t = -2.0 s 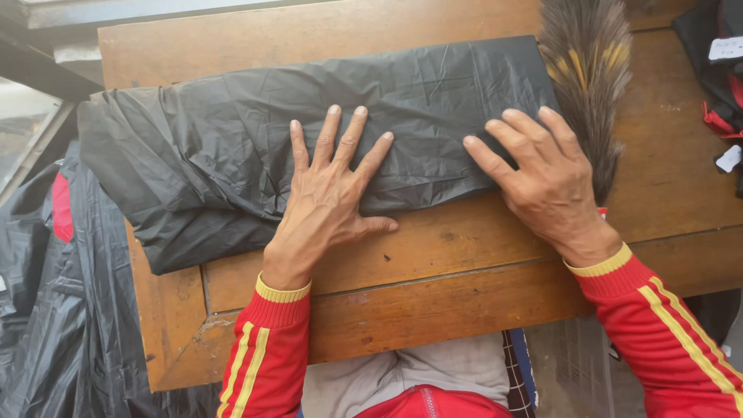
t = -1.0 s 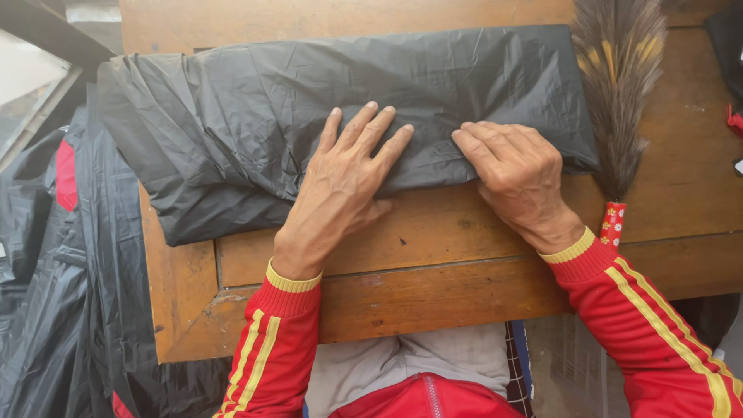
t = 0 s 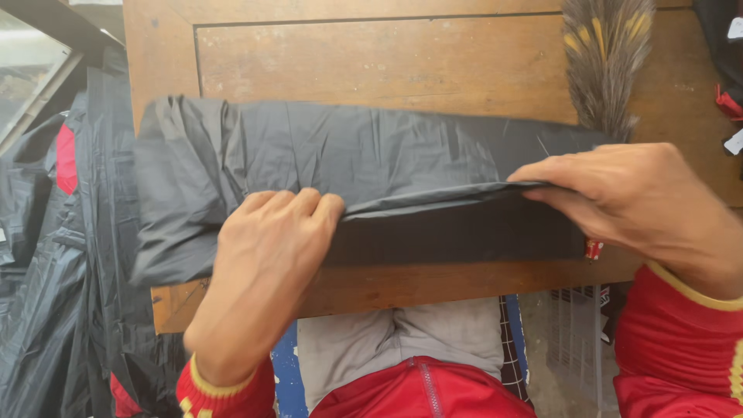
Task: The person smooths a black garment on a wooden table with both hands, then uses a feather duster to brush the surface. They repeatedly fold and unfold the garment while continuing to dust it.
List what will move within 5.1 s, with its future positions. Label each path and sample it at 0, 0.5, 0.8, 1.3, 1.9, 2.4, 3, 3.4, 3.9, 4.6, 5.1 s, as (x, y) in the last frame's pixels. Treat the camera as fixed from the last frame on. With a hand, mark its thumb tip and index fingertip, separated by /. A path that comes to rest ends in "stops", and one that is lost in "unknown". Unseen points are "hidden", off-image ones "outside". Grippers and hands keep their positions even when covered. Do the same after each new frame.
black garment: (366, 186) (363, 124) (369, 125) (363, 129) (367, 125) (369, 134) (373, 124) (394, 153) (393, 154) (337, 110) (344, 101)
left hand: (287, 232)/(318, 243) (207, 9)/(255, 44) (355, 50)/(338, 7) (354, 88)/(337, 35) (355, 105)/(347, 69) (392, 295)/(402, 229) (353, 223)/(361, 210) (201, 230)/(241, 196) unknown
right hand: (532, 195)/(521, 178) (493, 9)/(556, 22) (417, 107)/(431, 56) (408, 144)/(419, 88) (427, 170)/(438, 123) (463, 267)/(435, 247) (493, 219)/(461, 211) (666, 229)/(621, 175) outside (405, 117)/(413, 67) (433, 155)/(444, 105)

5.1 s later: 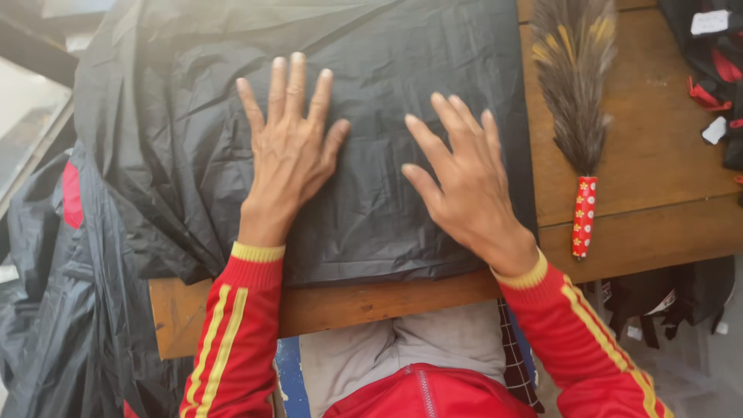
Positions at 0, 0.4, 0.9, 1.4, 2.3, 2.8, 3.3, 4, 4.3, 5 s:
black garment: (319, 122) (336, 125) (365, 117) (327, 118) (302, 119) (308, 116) (304, 118) (314, 133) (329, 136) (328, 138)
feather duster with red handle: (577, 84) (589, 84) (561, 81) (430, 116) (494, 65) (422, 91) (434, 81) (476, 59) (445, 29) (393, 75)
left hand: (353, 125)/(333, 74) (516, 188)/(532, 134) (514, 139)/(526, 91) (397, 118)/(397, 85) (396, 105)/(388, 68) (289, 109)/(255, 73) (286, 107)/(251, 72) (291, 108)/(261, 70) (340, 68)/(322, 7) (357, 57)/(348, 17)
right hand: (409, 166)/(414, 118) (575, 197)/(605, 159) (569, 207)/(582, 168) (463, 229)/(462, 188) (497, 177)/(502, 137) (454, 197)/(451, 161) (466, 180)/(460, 148) (494, 162)/(496, 123) (468, 139)/(470, 94) (446, 175)/(444, 134)

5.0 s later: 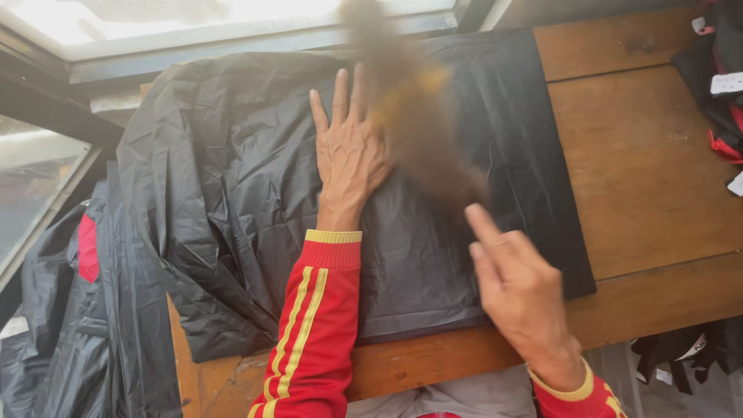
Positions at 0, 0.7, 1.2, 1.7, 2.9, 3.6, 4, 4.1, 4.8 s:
feather duster with red handle: (427, 139) (346, 131) (391, 97) (361, 194) (499, 206) (453, 269) (593, 254) (500, 275) (480, 290)
left hand: (390, 120)/(381, 83) (169, 139)/(172, 106) (161, 126)/(172, 93) (331, 123)/(311, 140) (346, 128)/(326, 117) (419, 281)/(411, 262) (448, 256)/(425, 213) (432, 264)/(424, 213) (433, 262)/(422, 230)
right hand: (487, 242)/(486, 203) (431, 204)/(410, 167) (426, 183)/(412, 146) (438, 239)/(414, 213) (576, 291)/(569, 253) (494, 367)/(485, 338) (594, 352)/(593, 323) (549, 379)/(547, 386) (549, 370)/(527, 346)

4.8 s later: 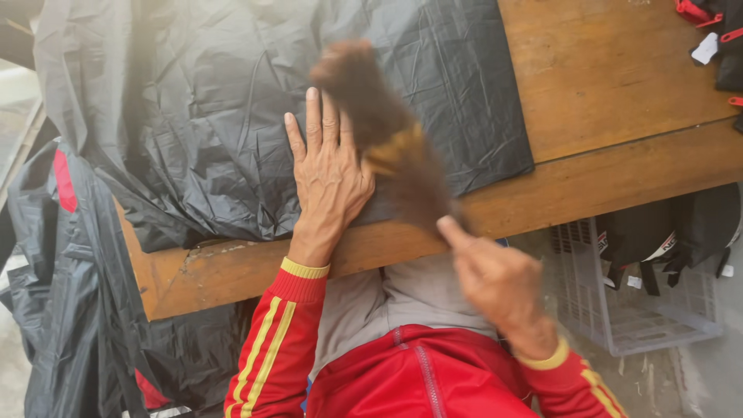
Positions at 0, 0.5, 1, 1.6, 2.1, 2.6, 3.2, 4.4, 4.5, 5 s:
black garment: (279, 81) (278, 82) (278, 77) (269, 70) (291, 76) (299, 88) (297, 82) (286, 60) (279, 63) (296, 89)
feather duster with red handle: (406, 172) (371, 165) (435, 96) (458, 25) (219, 92) (180, 79) (199, 7) outside outside (277, 246)
left hand: (363, 149)/(347, 115) (358, 155)/(348, 134) (373, 141)/(341, 90) (362, 135)/(333, 89) (191, 97)/(172, 63) (206, 102)/(191, 82) (183, 11)/outside (203, 10)/outside (199, 21)/outside (210, 89)/(199, 53)
right hand: (473, 244)/(451, 221) (452, 231)/(427, 205) (467, 201)/(457, 175) (479, 111)/(473, 76) (308, 153)/(275, 127) (273, 122)/(241, 100) (272, 90)/(243, 59) (492, 36)/(483, 5) (454, 76)/(436, 41) (346, 314)/(313, 289)

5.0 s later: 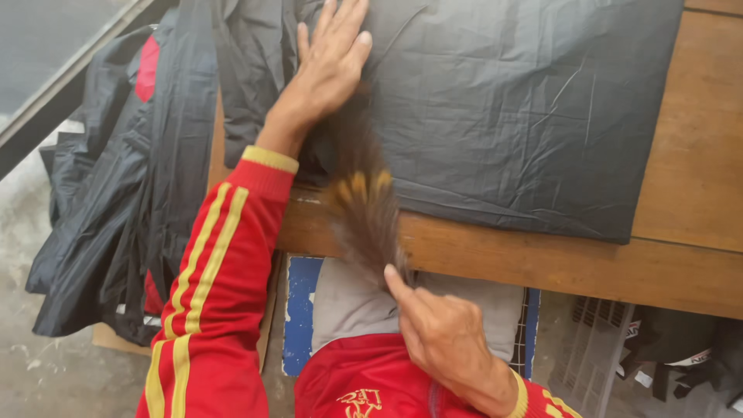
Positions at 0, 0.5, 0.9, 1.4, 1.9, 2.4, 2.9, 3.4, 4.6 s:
black garment: (441, 70) (455, 64) (449, 49) (459, 42) (451, 34) (448, 39) (444, 40) (438, 36) (440, 44)
feather duster with red handle: (367, 215) (354, 224) (379, 203) (476, 158) (541, 116) (612, 95) (698, 93) (690, 94) outside
left hand: (365, 38)/outside outside/(365, 28) outside/(349, 26) outside/(387, 7) (510, 57)/outside (525, 58)/(526, 3) stops
right hand: (409, 306)/(389, 270) (411, 304)/(392, 274) (441, 282)/(426, 258) (515, 253)/(510, 212) (555, 223)/(557, 184) (596, 210)/(603, 173) (658, 203)/(674, 169) (655, 197)/(661, 156) (693, 100)/(684, 52)

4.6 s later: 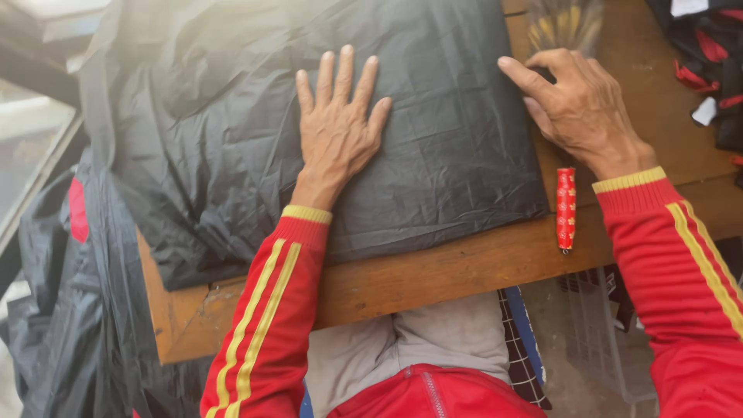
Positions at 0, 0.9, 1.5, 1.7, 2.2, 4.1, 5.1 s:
black garment: (313, 116) (353, 98) (350, 100) (347, 103) (343, 102) (288, 139) (329, 146)
left hand: (388, 102)/(374, 60) (391, 104)/(381, 63) (393, 104)/(384, 62) (392, 105)/(383, 61) (392, 104)/(384, 61) (179, 215)/(192, 159) (182, 235)/(218, 227)
right hand: (537, 90)/(506, 61) (518, 79)/(486, 86) (519, 86)/(485, 95) stops

